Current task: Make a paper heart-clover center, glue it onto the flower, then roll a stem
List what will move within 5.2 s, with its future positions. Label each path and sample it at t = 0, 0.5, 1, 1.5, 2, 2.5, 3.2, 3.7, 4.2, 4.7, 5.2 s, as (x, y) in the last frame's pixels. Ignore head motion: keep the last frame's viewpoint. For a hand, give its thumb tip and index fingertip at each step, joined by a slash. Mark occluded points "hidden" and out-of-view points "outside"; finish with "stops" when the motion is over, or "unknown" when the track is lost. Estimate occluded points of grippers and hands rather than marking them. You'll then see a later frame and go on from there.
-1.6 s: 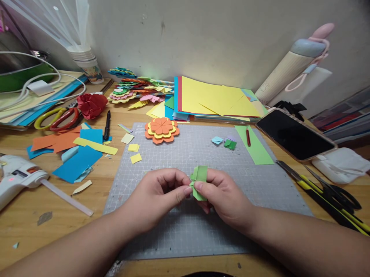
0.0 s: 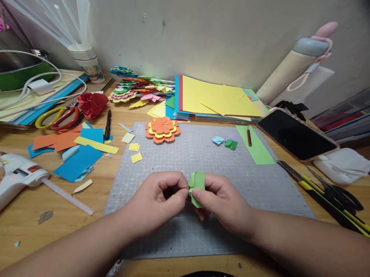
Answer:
folded light green paper: (197, 189) (195, 187) (194, 188) (197, 183) (197, 184) (196, 184) (196, 191) (198, 192) (198, 194) stops
left hand: (190, 192)/(180, 203) (189, 194)/(182, 203) (184, 197)/(175, 207) (192, 182)/(187, 189) (191, 185)/(185, 193) (193, 182)/(183, 200) (193, 187)/(186, 193) (193, 185)/(186, 192) (195, 191)/(189, 195) (193, 187)/(188, 193) (194, 193)/(189, 196)
right hand: (190, 194)/(201, 206) (190, 193)/(201, 205) (188, 195)/(197, 210) (190, 184)/(194, 197) (189, 186)/(192, 200) (189, 184)/(192, 196) (189, 192)/(201, 204) (189, 191)/(197, 201) (189, 195)/(201, 206) (190, 195)/(197, 206) (190, 198)/(200, 208)

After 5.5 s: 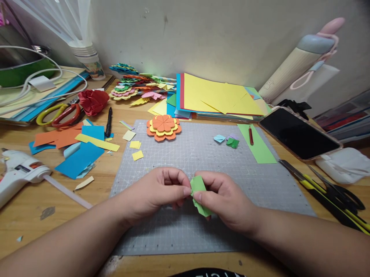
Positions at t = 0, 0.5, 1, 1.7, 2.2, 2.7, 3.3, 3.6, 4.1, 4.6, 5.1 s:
folded light green paper: (199, 195) (199, 192) (198, 193) (194, 195) (197, 186) (197, 188) (195, 192) (195, 197) (197, 193) (198, 190) (197, 190)
left hand: (195, 192)/(188, 195) (193, 187)/(187, 196) (192, 188)/(186, 196) (185, 197)/(178, 203) (192, 179)/(189, 185) (195, 181)/(188, 188) (193, 191)/(185, 190) (192, 194)/(184, 193) (194, 188)/(186, 192) (195, 186)/(191, 191) (195, 183)/(191, 189)
right hand: (191, 195)/(197, 205) (190, 191)/(200, 202) (192, 191)/(202, 203) (191, 200)/(207, 215) (192, 180)/(198, 198) (191, 183)/(197, 201) (191, 190)/(202, 205) (190, 194)/(203, 209) (193, 189)/(205, 205) (192, 183)/(199, 200) (191, 186)/(195, 198)

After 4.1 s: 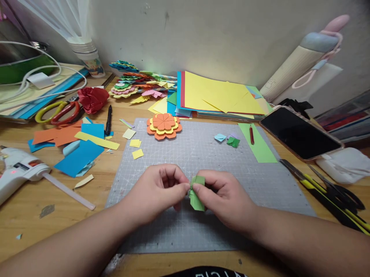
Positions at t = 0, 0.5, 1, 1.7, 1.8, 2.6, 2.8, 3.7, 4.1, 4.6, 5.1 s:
folded light green paper: (197, 192) (198, 189) (197, 188) (200, 192) (200, 191) (199, 186) (198, 185) (200, 189) stops
left hand: (195, 187)/(187, 191) (195, 185)/(191, 190) (195, 182)/(191, 188) (196, 182)/(193, 192) (196, 181)/(193, 192) (196, 180)/(190, 188) (196, 180)/(188, 184) (195, 184)/(192, 187) (196, 180)/(193, 188) (197, 184)/(192, 190) (195, 179)/(190, 183)
right hand: (193, 188)/(205, 204) (193, 182)/(199, 199) (192, 185)/(196, 197) (192, 190)/(199, 202) (191, 189)/(198, 201) (192, 181)/(200, 200) (192, 180)/(201, 198) (193, 182)/(200, 202) (194, 183)/(202, 201) (193, 185)/(199, 203) (193, 183)/(197, 204)

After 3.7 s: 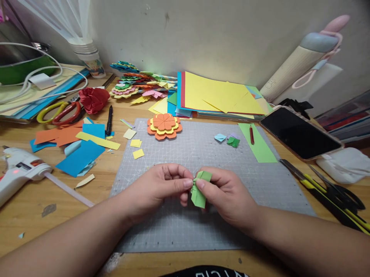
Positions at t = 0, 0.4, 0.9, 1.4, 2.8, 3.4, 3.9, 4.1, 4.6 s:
left hand: (196, 183)/(193, 187) (196, 180)/(194, 188) (197, 183)/(193, 190) (195, 178)/(190, 183) (191, 173)/(195, 189) (193, 178)/(189, 184) (194, 184)/(190, 189) (195, 185)/(189, 191) (193, 179)/(184, 194)
right hand: (194, 181)/(200, 201) (194, 183)/(202, 200) (194, 185)/(199, 202) (193, 183)/(198, 203) (196, 181)/(209, 198) (195, 178)/(200, 199) (195, 184)/(202, 205) (196, 185)/(203, 206) (194, 182)/(197, 200)

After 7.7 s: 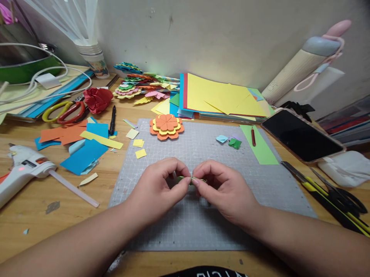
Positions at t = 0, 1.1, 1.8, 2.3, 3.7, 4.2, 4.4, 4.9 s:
folded light green paper: (192, 179) (196, 175) (197, 176) (198, 181) (199, 172) stops
left hand: (188, 179)/(188, 183) (193, 174)/(189, 178) (189, 177)/(190, 177) (187, 182)/(191, 187) (197, 176)/(188, 182) (199, 178)/(188, 178) (198, 176)/(190, 179) (194, 177)/(187, 181)

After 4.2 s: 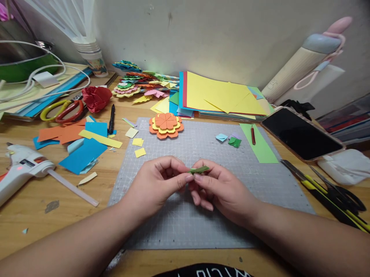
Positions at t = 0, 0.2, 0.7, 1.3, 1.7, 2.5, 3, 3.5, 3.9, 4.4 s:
folded light green paper: (198, 171) (198, 168) (198, 170) (198, 170) (200, 174) (198, 176) (199, 175) (198, 177) stops
left hand: (199, 177)/(188, 177) (197, 175)/(189, 178) (194, 176)/(187, 180) (194, 176)/(187, 182) (194, 178)/(188, 185) (196, 179)/(186, 181) (197, 176)/(188, 179) (196, 177)/(188, 184) (196, 177)/(188, 186) (199, 174)/(191, 181)
right hand: (193, 175)/(194, 182) (194, 173)/(194, 182) (192, 175)/(192, 185) (192, 176)/(193, 186) (191, 183)/(195, 192) (193, 174)/(198, 186) (193, 178)/(198, 186) (193, 180)/(200, 189) (193, 180)/(202, 192) (195, 175)/(199, 188)

